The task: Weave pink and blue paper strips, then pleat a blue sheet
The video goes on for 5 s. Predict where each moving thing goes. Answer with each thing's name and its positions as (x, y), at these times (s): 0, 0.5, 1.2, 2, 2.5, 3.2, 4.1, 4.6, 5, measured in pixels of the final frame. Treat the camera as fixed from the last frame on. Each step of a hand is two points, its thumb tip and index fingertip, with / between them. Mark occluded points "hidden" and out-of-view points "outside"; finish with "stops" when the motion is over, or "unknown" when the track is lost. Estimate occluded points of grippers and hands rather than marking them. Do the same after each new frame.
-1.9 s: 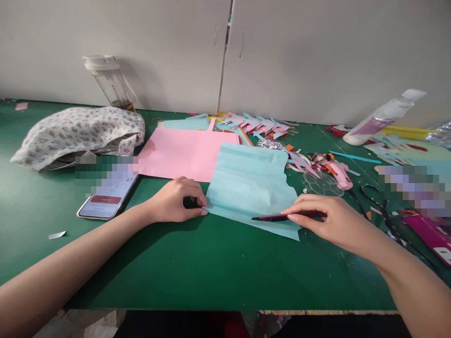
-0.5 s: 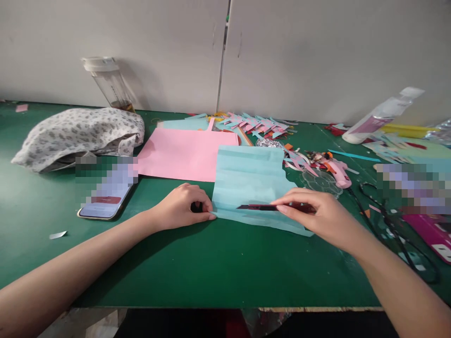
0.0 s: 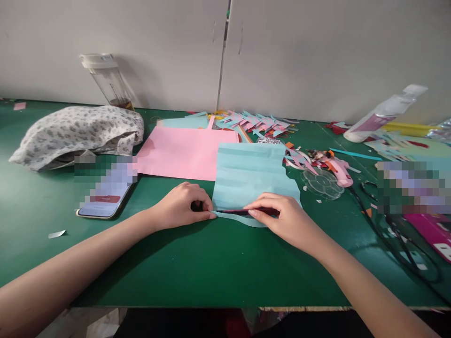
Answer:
dark red craft knife: (247, 212) (285, 222) (248, 213) (287, 219) (249, 214) (252, 218) (273, 218) (256, 206) (251, 216)
right hand: (252, 209)/(245, 214) (285, 219)/(280, 224) (253, 210)/(246, 214) (284, 215)/(279, 218) (252, 211)/(245, 215) (256, 217)/(248, 220) (274, 216)/(268, 220) (262, 207)/(253, 207) (255, 214)/(247, 218)

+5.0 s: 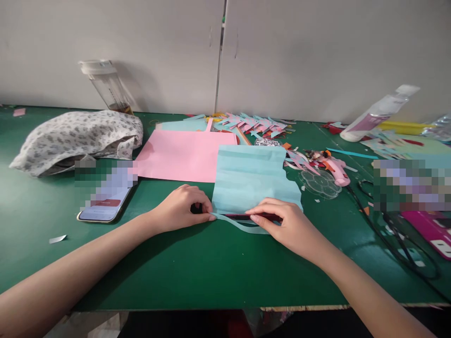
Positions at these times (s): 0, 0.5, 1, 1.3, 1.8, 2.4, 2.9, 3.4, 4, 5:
creased blue paper sheet: (254, 183) (254, 185) (253, 185) (253, 184) (254, 186) (234, 175) (234, 176) (213, 310) (250, 288) (198, 261)
dark red craft knife: (250, 217) (261, 218) (256, 210) (249, 216) (283, 221) (347, 214) (351, 207) (341, 190) (330, 171) (300, 199)
blue paper strip: hidden hidden hidden hidden hidden (156, 176) (195, 197) (228, 197) (280, 198) (263, 174)
left hand: (215, 217)/(209, 216) (214, 217)/(209, 215) (214, 217)/(209, 216) (215, 218)/(210, 215) (215, 217)/(209, 216) (171, 150)/(176, 157) (193, 153)/(183, 132) (215, 166)/(227, 150) (269, 208)/(276, 186) (233, 200)/(234, 204)
right hand: (254, 215)/(247, 219) (264, 216)/(257, 219) (262, 208)/(255, 211) (253, 213)/(246, 218) (282, 219)/(277, 223) (345, 205)/(333, 212) (359, 211)/(344, 218) (335, 182)/(319, 198) (324, 175)/(319, 179) (302, 200)/(290, 201)

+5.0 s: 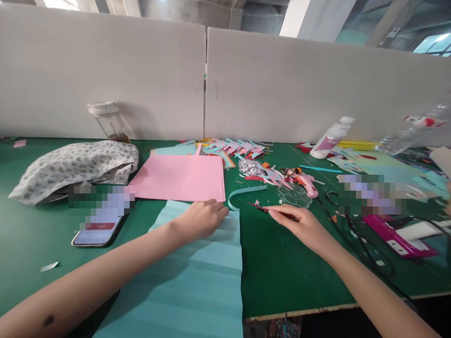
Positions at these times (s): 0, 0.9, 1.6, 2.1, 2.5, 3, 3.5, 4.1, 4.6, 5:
dark red craft knife: (271, 211) (261, 219) (264, 218) (270, 216) (281, 216) (276, 218) (276, 196) (260, 195) (254, 197) (256, 198)
blue paper strip: (241, 192) (239, 190) (237, 188) (237, 188) (236, 187) (233, 185) (233, 191) (230, 191) (236, 196) (238, 196)
left hand: (218, 216)/(220, 220) (226, 209)/(233, 209) (225, 209)/(232, 209) (225, 208)/(232, 209) (226, 210)/(232, 202) (235, 214)/(237, 200) (239, 208)/(237, 211) (235, 212)/(233, 211) (233, 216)/(227, 221) (237, 217)/(232, 221)
right hand: (272, 212)/(265, 214) (264, 220)/(257, 217) (266, 217)/(261, 219) (271, 217)/(268, 220) (279, 216)/(276, 217) (277, 218)/(271, 221) (257, 210)/(278, 218) (242, 213)/(263, 217) (241, 218)/(260, 220) (243, 220)/(263, 221)

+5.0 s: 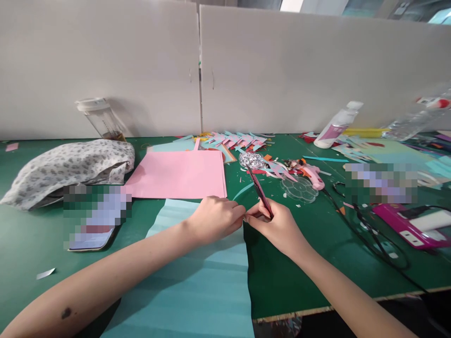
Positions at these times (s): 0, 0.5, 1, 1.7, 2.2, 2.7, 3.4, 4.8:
creased blue paper sheet: (191, 274) (191, 274) (191, 274) (189, 280) (232, 279) (248, 280) (250, 277) (246, 266)
dark red craft knife: (260, 192) (277, 232) (274, 195) (282, 216) (286, 191) (286, 189) (271, 202) (275, 210)
blue paper strip: (240, 192) (202, 156) (172, 145) stops
left hand: (240, 214)/(234, 218) (190, 150)/(191, 142) (202, 200)/(205, 196) (202, 209)/(200, 207) (224, 211)/(224, 210) (227, 209)/(229, 207) (196, 216)/(201, 216) (193, 216)/(204, 215)
right hand: (247, 217)/(268, 217) (306, 304)/(302, 248) (268, 232)/(294, 222) (280, 247)/(304, 242) (268, 208)/(292, 212) (264, 209)/(286, 207) (263, 211)/(286, 219) (278, 214)/(301, 220)

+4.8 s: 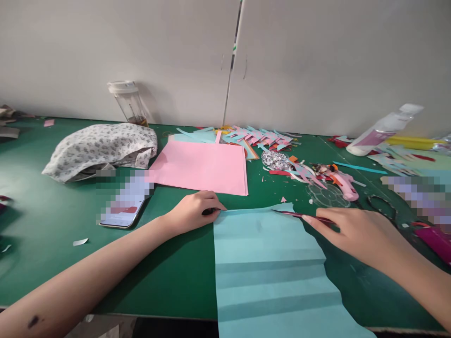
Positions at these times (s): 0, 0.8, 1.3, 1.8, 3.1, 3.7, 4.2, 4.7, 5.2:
creased blue paper sheet: (271, 270) (272, 272) (274, 269) (254, 268) (252, 273) (253, 273) (255, 272) stops
dark red craft knife: (303, 217) (252, 213) (266, 205) (279, 198) (286, 213) (293, 214) (312, 214) (294, 215) (326, 211)
left hand: (215, 210)/(226, 211) (215, 210)/(225, 210) (215, 209)/(224, 210) (222, 204)/(227, 197) (245, 208)/(260, 208) stops
right hand: (308, 221)/(334, 232) (256, 214)/(273, 224) unknown

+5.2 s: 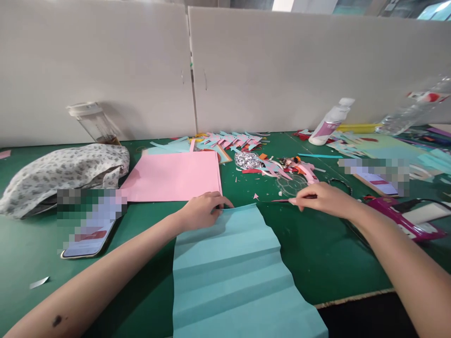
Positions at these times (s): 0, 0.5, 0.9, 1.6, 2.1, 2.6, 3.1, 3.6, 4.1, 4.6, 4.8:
dark red craft knife: (289, 200) (260, 208) (285, 200) (257, 207) (261, 209) (274, 206) (248, 210) (276, 205) (250, 210) (267, 207) (258, 213)
right hand: (289, 202)/(304, 213) (263, 208)/(276, 217) (287, 203)/(302, 213) (260, 207)/(274, 218) (263, 210)/(276, 221) (272, 209)/(286, 220) (249, 211)/(262, 221) (274, 209)/(288, 219) (251, 211)/(265, 222) (265, 208)/(282, 220) (261, 214)/(274, 224)

